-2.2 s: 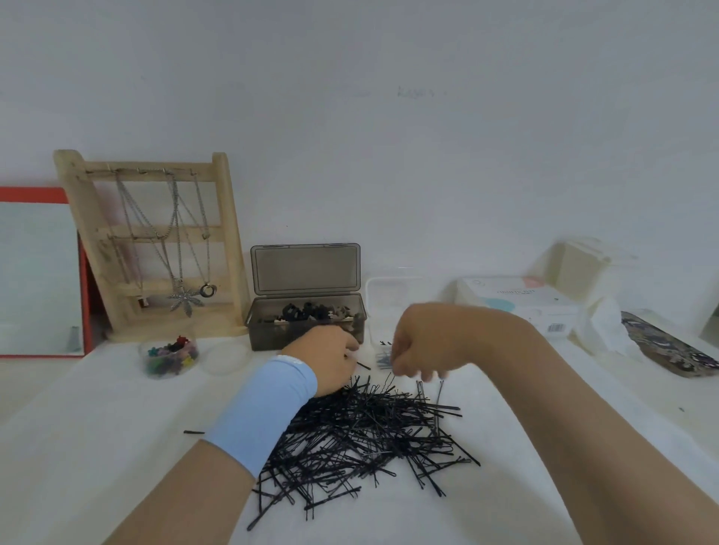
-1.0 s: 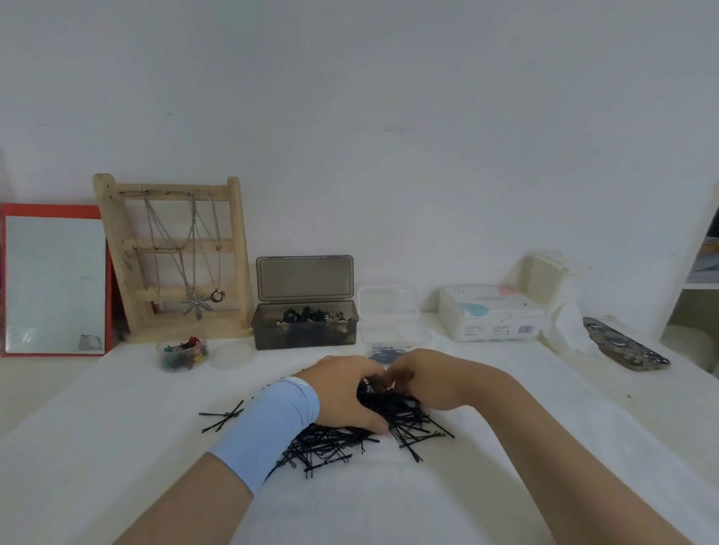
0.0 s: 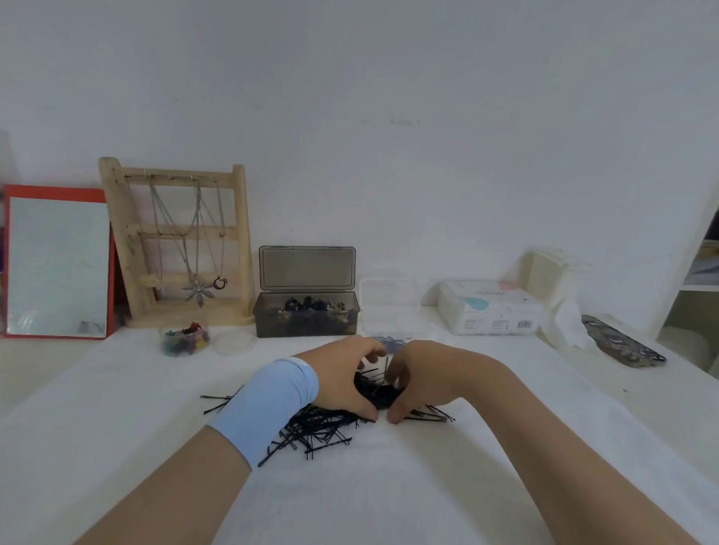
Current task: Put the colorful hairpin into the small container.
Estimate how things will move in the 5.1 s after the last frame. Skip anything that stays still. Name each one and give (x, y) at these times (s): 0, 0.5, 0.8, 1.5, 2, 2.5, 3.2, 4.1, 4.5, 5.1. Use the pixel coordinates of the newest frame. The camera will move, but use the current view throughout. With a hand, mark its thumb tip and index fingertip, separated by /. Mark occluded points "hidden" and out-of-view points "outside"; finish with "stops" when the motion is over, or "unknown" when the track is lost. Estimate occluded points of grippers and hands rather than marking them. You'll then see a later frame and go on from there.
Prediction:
pile of black bobby pins: (334, 418) (320, 416) (314, 413) (310, 399) stops
bunch of black bobby pins: (380, 393) (371, 387) (376, 382) (372, 355) (372, 342) (377, 339) (376, 347) (380, 351) (410, 293) (395, 301)
left hand: (382, 410)/(385, 352) (373, 414)/(360, 370) (361, 408)/(353, 373) (347, 362)/(333, 372) (364, 343)/(370, 324) (374, 314)/(380, 308) (367, 318)/(380, 309) (374, 316)/(393, 302) (356, 278)/(375, 314) (362, 290)/(395, 328)
right hand: (384, 419)/(385, 383) (381, 400)/(376, 386) (392, 383)/(387, 387) (387, 365)/(378, 375) (375, 353)/(365, 357) (370, 347)/(359, 345) (361, 348)/(354, 348) (364, 338)/(360, 342) (403, 282)/(401, 278) (388, 295)/(381, 292)

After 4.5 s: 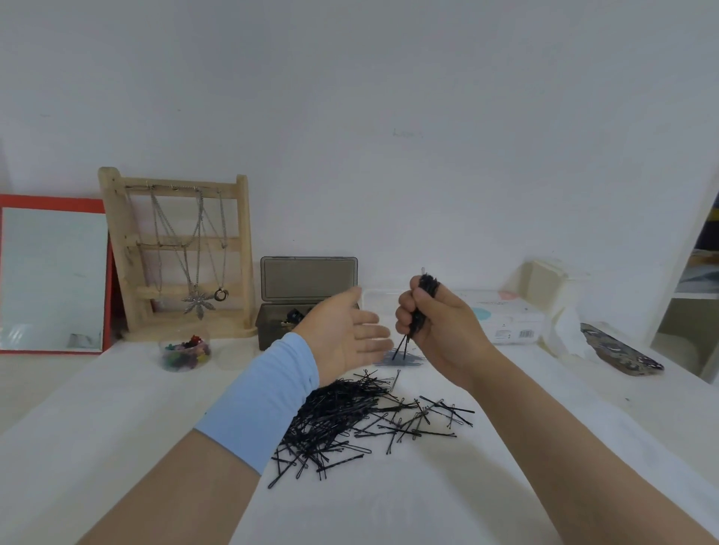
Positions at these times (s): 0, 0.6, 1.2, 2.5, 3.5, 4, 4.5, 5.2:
bunch of black bobby pins: (420, 306) (404, 314) (408, 322) (400, 355) (400, 355) (400, 355) hidden hidden
left hand: (364, 291)/(382, 327) (371, 303)/(405, 341) (381, 272)/(377, 274) (385, 330)/(395, 336) (387, 414)/(388, 358) (376, 420)/(372, 372) (366, 414)/(355, 369) (350, 412)/(347, 385)
right hand: (412, 295)/(410, 290) (396, 308)/(390, 305) (395, 316)/(389, 310) (414, 344)/(413, 355) (413, 381)/(385, 385) (415, 405)/(414, 391) (379, 415)/(363, 376) (391, 400)/(398, 399)

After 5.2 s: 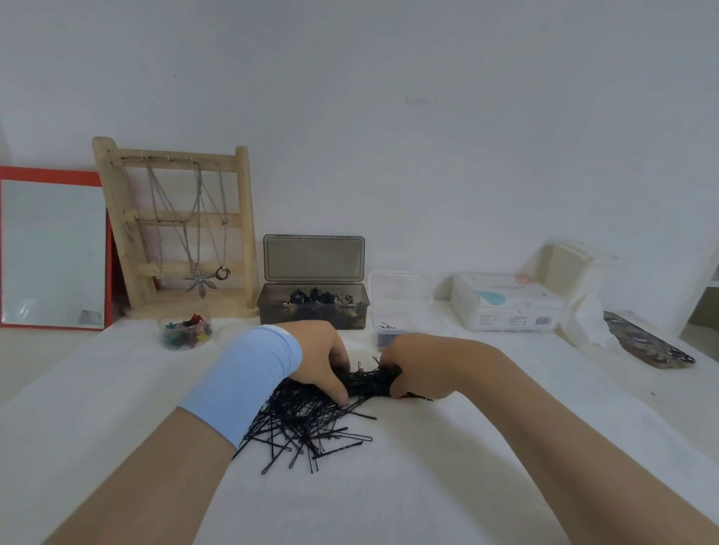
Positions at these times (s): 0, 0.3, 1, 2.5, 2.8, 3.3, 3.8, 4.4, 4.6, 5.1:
bunch of black bobby pins: (380, 381) (392, 351) (382, 341) (392, 332) (392, 341) (420, 283) (428, 292) (409, 298) (399, 326) (396, 329)
left hand: (350, 397)/(349, 369) (349, 399)/(357, 352) (364, 346)/(366, 317) (377, 295)/(391, 272) (380, 306)/(401, 296) (375, 282)/(399, 325) (373, 295)/(382, 320) (369, 298)/(382, 279) (376, 300)/(388, 288) (387, 310)/(393, 307)
right hand: (395, 386)/(402, 386) (411, 356)/(409, 364) (387, 353)/(373, 362) (375, 327)/(374, 326) (373, 332)/(376, 331) (410, 275)/(411, 268) (420, 280)/(418, 278) (407, 303)/(403, 308) (400, 323)/(389, 317) (433, 301)/(409, 315)

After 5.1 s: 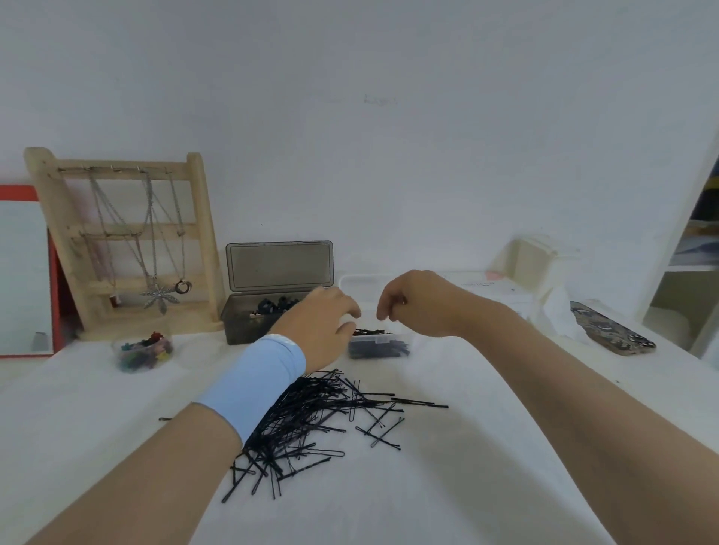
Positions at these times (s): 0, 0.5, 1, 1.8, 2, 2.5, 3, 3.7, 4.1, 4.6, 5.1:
pile of black bobby pins: (297, 415) (290, 433) (277, 435) (264, 430) (264, 430) (264, 426) (261, 424) (277, 422) stops
bunch of black bobby pins: hidden hidden hidden hidden (332, 393) (317, 396) (327, 363) (333, 351) (330, 358) (330, 346) (335, 332)
left hand: (355, 317)/(362, 313) (353, 410)/(358, 376) (328, 423)/(338, 372) (317, 426)/(319, 355) (317, 417)/(311, 370) (302, 414)/(298, 374) (313, 375)/(299, 374) (302, 381)/(304, 379) (306, 374)/(305, 367) (313, 330)/(302, 356) (294, 294)/(307, 282)
right hand: (400, 305)/(377, 321) (388, 402)/(365, 399) (381, 424)/(373, 407) (330, 418)/(328, 377) (321, 402)/(342, 387) (315, 406)/(305, 382) (329, 368)/(334, 372) (328, 350)/(339, 362) (325, 363)/(324, 380) (321, 351)/(320, 360) (319, 330)/(321, 335)

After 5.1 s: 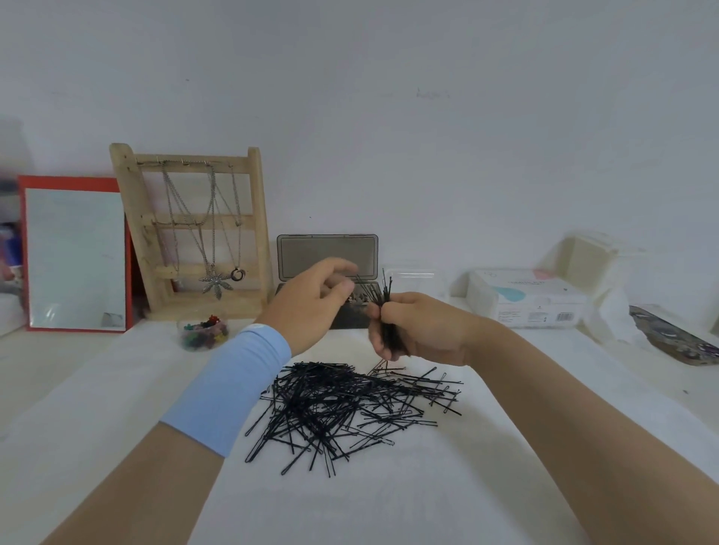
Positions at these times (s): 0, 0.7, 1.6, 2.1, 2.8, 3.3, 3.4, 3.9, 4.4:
bunch of black bobby pins: (388, 321) (380, 324) (385, 328) (393, 339) (413, 273) (431, 265) (431, 267) (414, 324) (414, 324)
left hand: (348, 283)/(361, 271) (350, 287)/(372, 268) (358, 313)/(385, 283) (359, 317)/(396, 294) (364, 279)/(401, 312) (359, 276)/(369, 298) (366, 275)/(374, 286) (388, 307)/(399, 300) (396, 334)/(399, 327)
right hand: (372, 318)/(373, 323) (364, 320)/(360, 326) (368, 325)/(362, 327) (374, 333)/(372, 337) (401, 267)/(399, 261) (420, 265)/(412, 261) (429, 272)/(417, 275) (420, 309)/(409, 301) (432, 349)/(413, 343)

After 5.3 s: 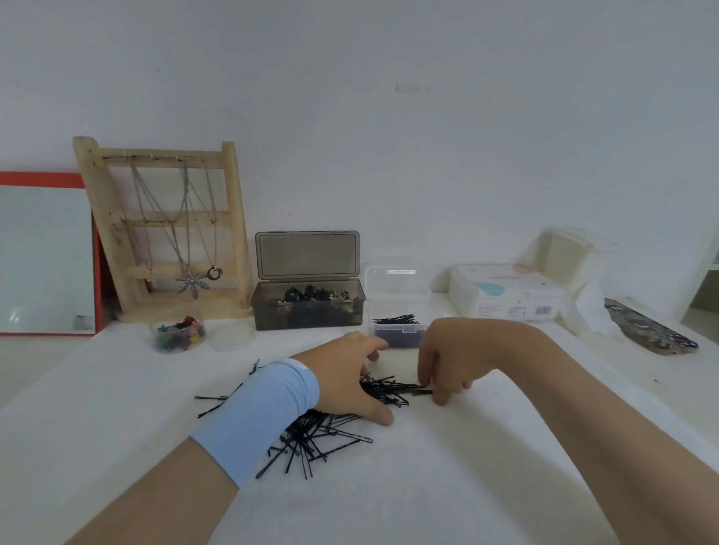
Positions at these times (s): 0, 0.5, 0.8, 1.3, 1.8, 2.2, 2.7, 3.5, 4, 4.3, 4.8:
pile of black bobby pins: (321, 418) (321, 414) (314, 413) (308, 413) (301, 414) (290, 412) (283, 409) (290, 405) stops
bunch of black bobby pins: hidden hidden hidden (374, 387) (363, 390) (353, 385) (360, 370) (372, 337) (380, 315) (383, 307) (379, 333)
left hand: (396, 415)/(395, 341) (367, 423)/(363, 357) (365, 405)/(370, 371) (369, 407)/(370, 371) (355, 420)/(350, 367) (342, 406)/(340, 369) (329, 392)/(328, 364) (351, 328)/(354, 310) (370, 306)/(368, 261) (364, 298)/(357, 253) (360, 296)/(352, 268)
right hand: (437, 404)/(423, 388) (388, 376)/(396, 366) (385, 400)/(373, 382) (393, 394)/(380, 384) (352, 420)/(349, 381) (354, 397)/(348, 381) (368, 371)/(367, 375) (368, 346)/(358, 359) (362, 315)/(357, 323) (369, 308)/(360, 314) (360, 331)/(358, 338)

